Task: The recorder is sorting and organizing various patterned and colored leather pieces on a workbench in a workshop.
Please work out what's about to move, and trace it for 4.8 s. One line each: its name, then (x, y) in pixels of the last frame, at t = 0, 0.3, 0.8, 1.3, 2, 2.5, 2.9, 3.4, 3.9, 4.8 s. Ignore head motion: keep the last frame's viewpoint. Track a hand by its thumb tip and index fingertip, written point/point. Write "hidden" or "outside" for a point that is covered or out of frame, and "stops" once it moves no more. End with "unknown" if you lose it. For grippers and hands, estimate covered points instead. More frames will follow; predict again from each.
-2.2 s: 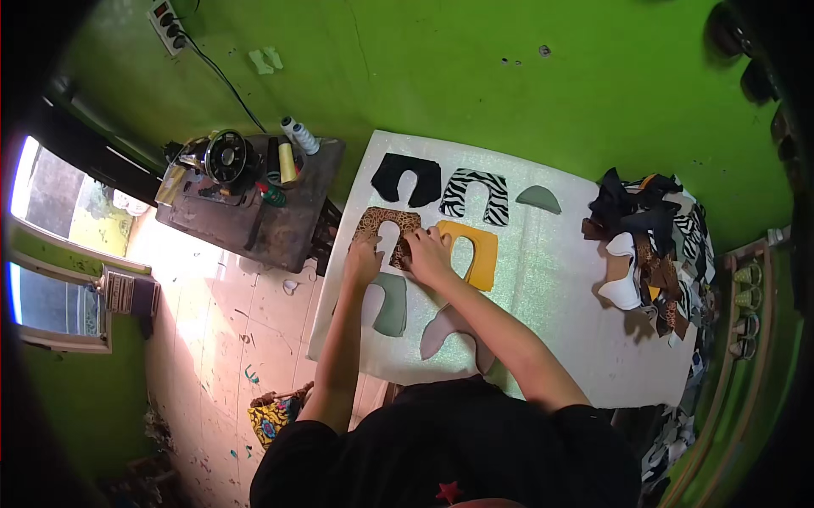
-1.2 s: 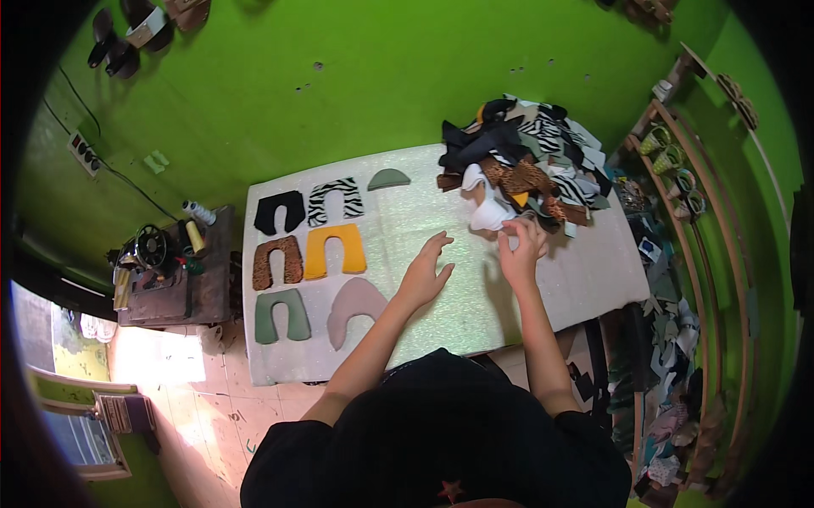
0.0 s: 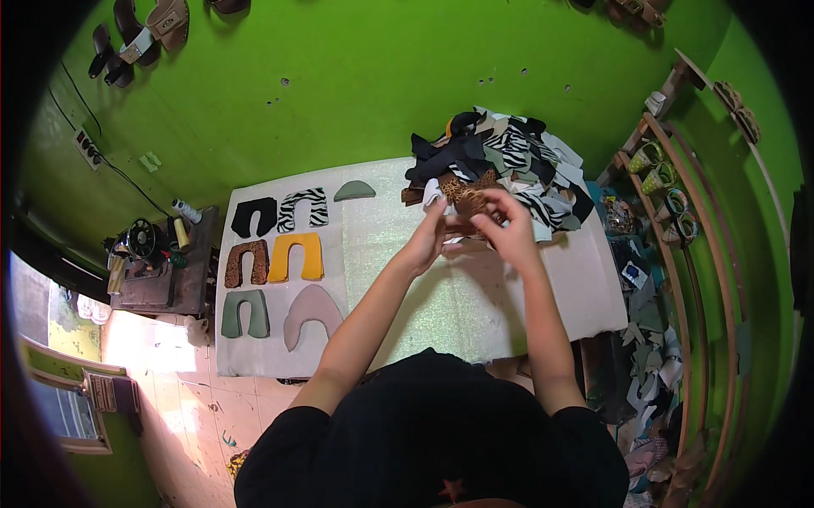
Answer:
leopard-print U-shaped leather piece: (469, 207) (455, 234) (440, 246) (420, 236) (422, 238) (424, 239) (425, 239) (430, 232) (488, 187) (523, 161)
leopard-print U-shaped leather piece: (463, 185) (463, 185) (463, 185) (460, 190) (468, 191) (472, 190) (473, 190) (472, 191) (487, 201) (483, 194)
left hand: (445, 203)/(471, 219) (447, 213)/(450, 206) (432, 218)/(428, 215) (421, 212)/(418, 212) (426, 216)/(423, 216) (427, 217)/(425, 217) (428, 218)/(425, 218) (434, 207)/(435, 209) (464, 199)/(450, 185) (463, 194)/(449, 189)
right hand: (474, 219)/(483, 199) (448, 244)/(461, 229) (450, 224)/(454, 220) (468, 211)/(473, 192) (480, 211)/(487, 206) (488, 197)/(496, 198) (497, 193)/(499, 192) (496, 185)/(507, 191) (499, 174)/(503, 177) (533, 147)/(532, 150)

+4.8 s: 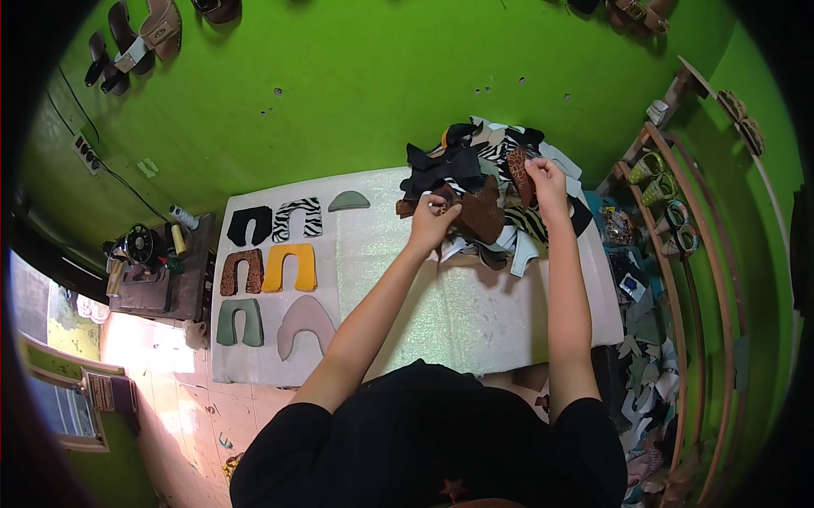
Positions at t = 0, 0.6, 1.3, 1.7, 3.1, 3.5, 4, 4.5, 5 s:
leopard-print U-shaped leather piece: (519, 175) (425, 221) (387, 277) (346, 292) (269, 273) (269, 273) (257, 270) (244, 262) (245, 262)
left hand: (457, 208)/(443, 202) (406, 198)/(422, 200) (389, 247)/(392, 233) (332, 273)/(347, 263) (271, 298)/(283, 285) (269, 294)/(282, 280) (253, 287)/(261, 283) (235, 269)/(235, 268) (237, 274)/(232, 264)
right hand: (530, 161)/(529, 163) (444, 206)/(443, 206) (420, 246)/(424, 227) (386, 261)/(387, 254) (286, 271)/(299, 267) (289, 264)/(298, 262) (277, 253)/(280, 248) (268, 257)/(269, 246) (269, 269)/(269, 262)

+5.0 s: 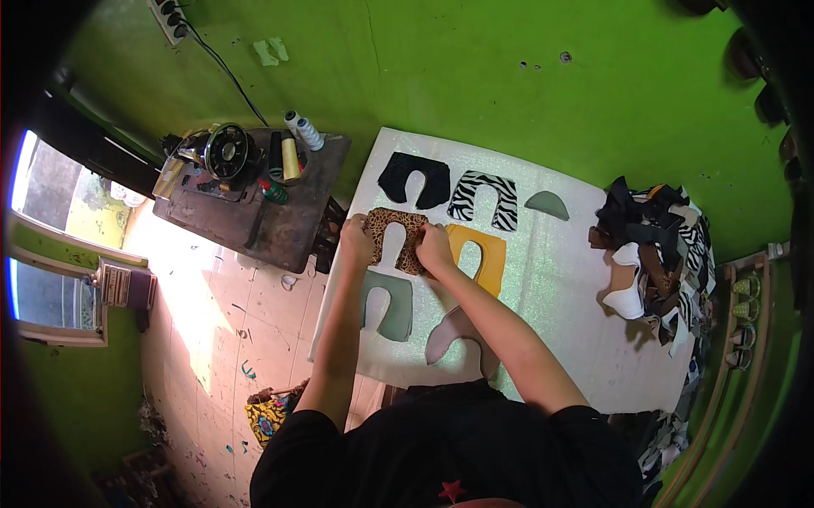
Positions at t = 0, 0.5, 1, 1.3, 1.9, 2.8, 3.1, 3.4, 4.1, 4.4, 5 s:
leopard-print U-shaped leather piece: hidden hidden hidden hidden (676, 287) (668, 296) (660, 299) (652, 293) (697, 333) (662, 337) (545, 326)
black leather piece: hidden hidden hidden hidden hidden (662, 297) (657, 298) (680, 288) (708, 314) hidden hidden
left hand: (372, 232)/(366, 217) (391, 245)/(389, 220) (485, 261)/(488, 243) (561, 309)/(569, 294) (635, 331)/(640, 317) (665, 291)/(655, 284) (656, 285)/(647, 282) (638, 286)/(630, 282) (690, 314)/(690, 295) (660, 311)/(661, 308) (545, 307)/(554, 309)
right hand: (420, 240)/(422, 231) (417, 262)/(417, 243) (527, 287)/(532, 275) (616, 303)/(627, 294) (673, 289)/(678, 287) (667, 298)/(668, 294) (665, 296)/(665, 293) (692, 281)/(688, 279) (696, 327)/(701, 321) (660, 338)/(665, 325) (563, 311)/(555, 310)

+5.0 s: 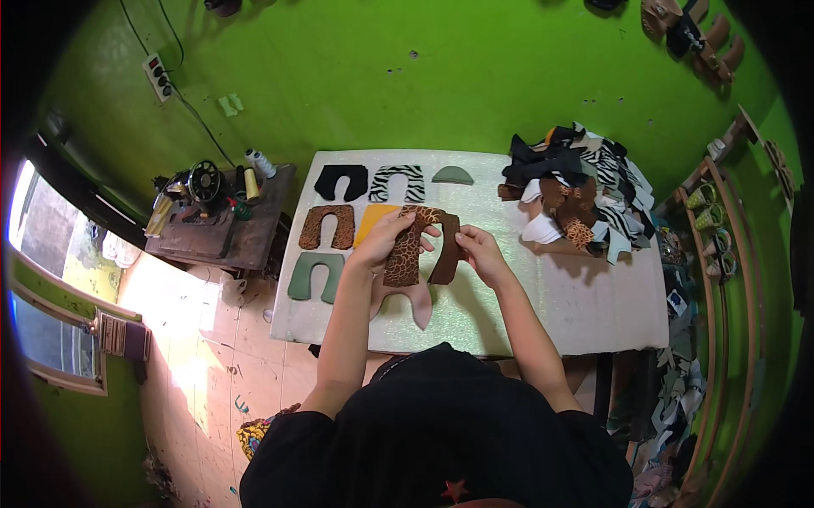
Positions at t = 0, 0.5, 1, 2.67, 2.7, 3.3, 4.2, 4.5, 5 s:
leopard-print U-shaped leather piece: (422, 231) (379, 243) (339, 226) (329, 215) stops
leopard-print U-shaped leather piece: (577, 230) (577, 230) (577, 230) (577, 230) (577, 230) (569, 217) (579, 197) (583, 197) (585, 216)
left hand: (414, 213)/(430, 219) (358, 258)/(362, 257) (320, 239)/(317, 235) (434, 249)/(431, 230) (443, 251)/(440, 232) (527, 236)/(528, 223) (554, 200)/(550, 199) (567, 194)/(559, 187) (573, 212)/(578, 233)
right hand: (457, 233)/(451, 236) (405, 229)/(407, 228) (363, 224)/(363, 219) (489, 244)/(496, 232) (496, 244)/(504, 231) (559, 231)/(585, 210) (603, 185)/(598, 187) (606, 180)/(600, 186) (603, 184)/(593, 178)

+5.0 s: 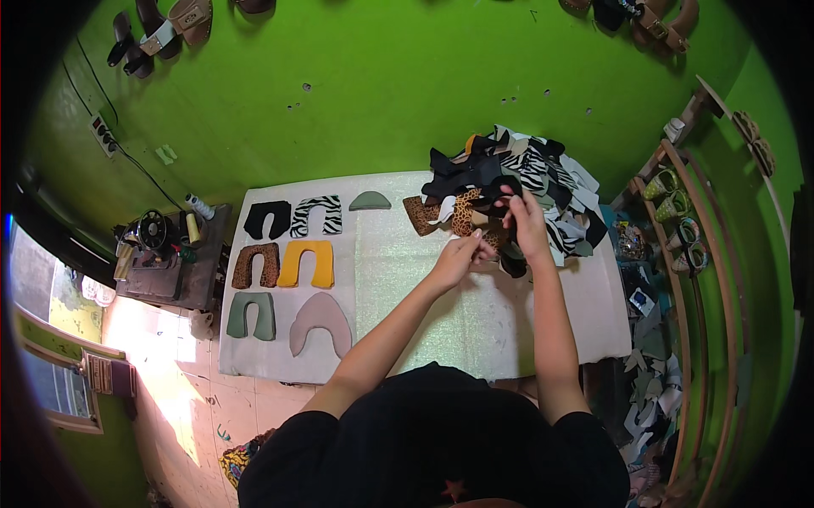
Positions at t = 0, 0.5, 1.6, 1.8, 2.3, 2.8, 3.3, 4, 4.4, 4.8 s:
leopard-print U-shaped leather piece: (491, 236) (450, 247) (375, 281) (360, 289) (326, 276) (302, 274) (264, 262) (264, 261) (263, 257) (256, 257)
left hand: (479, 232)/(492, 254) (430, 213)/(451, 219) (368, 275)/(373, 289) (352, 284)/(358, 290) (308, 280)/(326, 276) (284, 281)/(292, 285) (247, 270)/(250, 270) (246, 270)/(247, 265) (261, 275)/(260, 265) (287, 266)/(283, 255)
right hand: (511, 196)/(502, 190) (442, 269)/(458, 226) (394, 267)/(390, 266) (370, 281)/(378, 279) (340, 276)/(342, 275) (317, 272)/(318, 271) (282, 257)/(285, 249) (279, 270)/(282, 263) (278, 278)/(278, 264) (351, 281)/(353, 270)

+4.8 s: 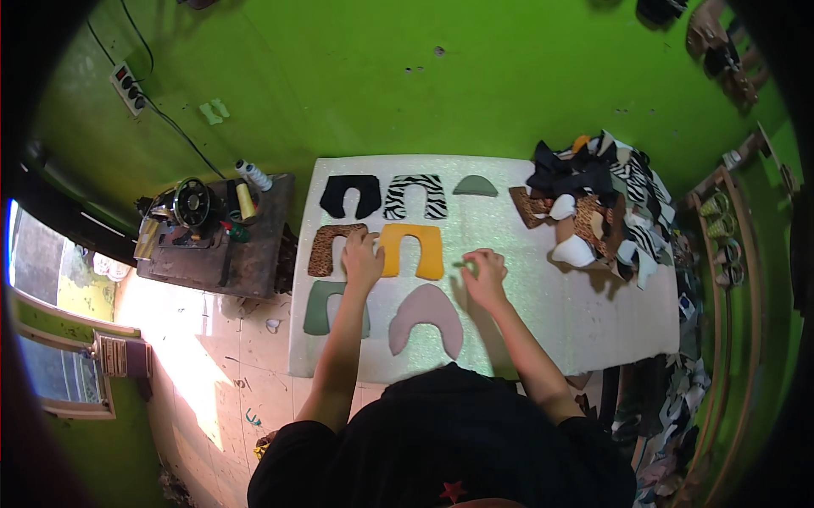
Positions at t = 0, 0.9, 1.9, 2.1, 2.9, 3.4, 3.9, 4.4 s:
leopard-print U-shaped leather piece: (527, 207) (527, 207) (559, 180) (573, 175) (601, 244) (550, 273) (488, 267) (431, 262)
left hand: (381, 249)/(375, 236) (548, 252)/(541, 231) (556, 192)/(557, 168) (571, 184)/(568, 166) (589, 250)/(588, 236) (541, 270)/(536, 269) (464, 277)/(470, 269) (399, 262)/(400, 257)
right hand: (464, 272)/(467, 260) (588, 256)/(593, 243) (574, 252)/(582, 231) (581, 249)/(590, 228) (605, 247)/(607, 237) (568, 258)/(567, 257) (516, 257)/(516, 257) (460, 266)/(464, 254)

